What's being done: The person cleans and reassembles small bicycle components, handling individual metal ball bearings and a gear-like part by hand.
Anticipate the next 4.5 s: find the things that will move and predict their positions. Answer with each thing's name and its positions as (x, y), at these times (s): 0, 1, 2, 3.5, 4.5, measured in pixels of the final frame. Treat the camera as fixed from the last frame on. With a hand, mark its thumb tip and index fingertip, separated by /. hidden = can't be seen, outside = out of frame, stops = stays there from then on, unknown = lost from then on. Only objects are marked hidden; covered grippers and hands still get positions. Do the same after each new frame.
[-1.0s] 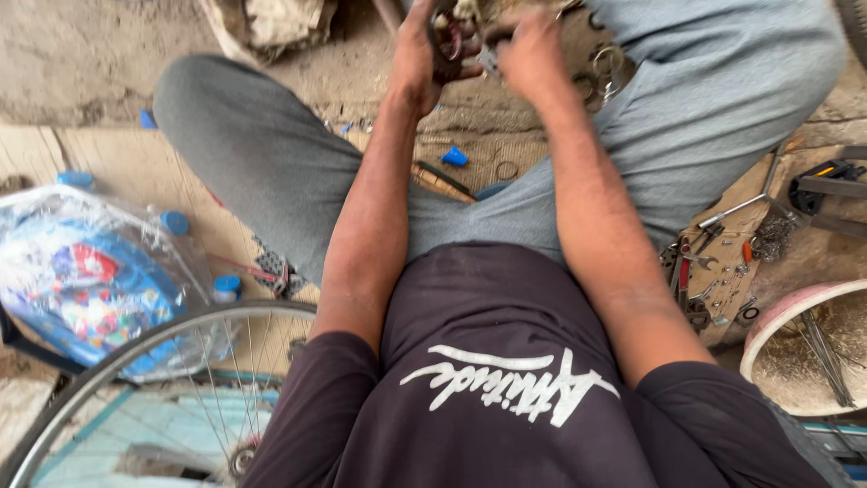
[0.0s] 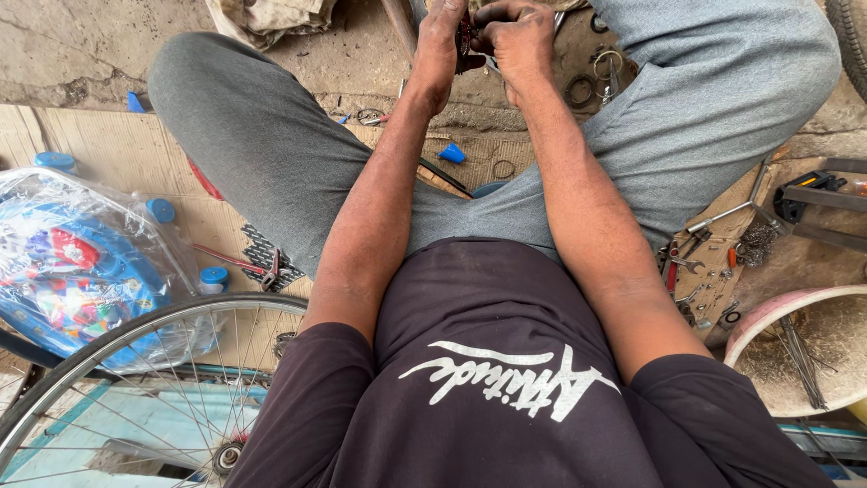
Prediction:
left hand: (454, 1)/outside (445, 4)/(485, 16) outside (449, 2)/(484, 15) (443, 4)/(483, 3)
right hand: (482, 31)/(478, 16) (477, 26)/(488, 18) outside (493, 24)/(486, 10) (481, 23)/(489, 13)

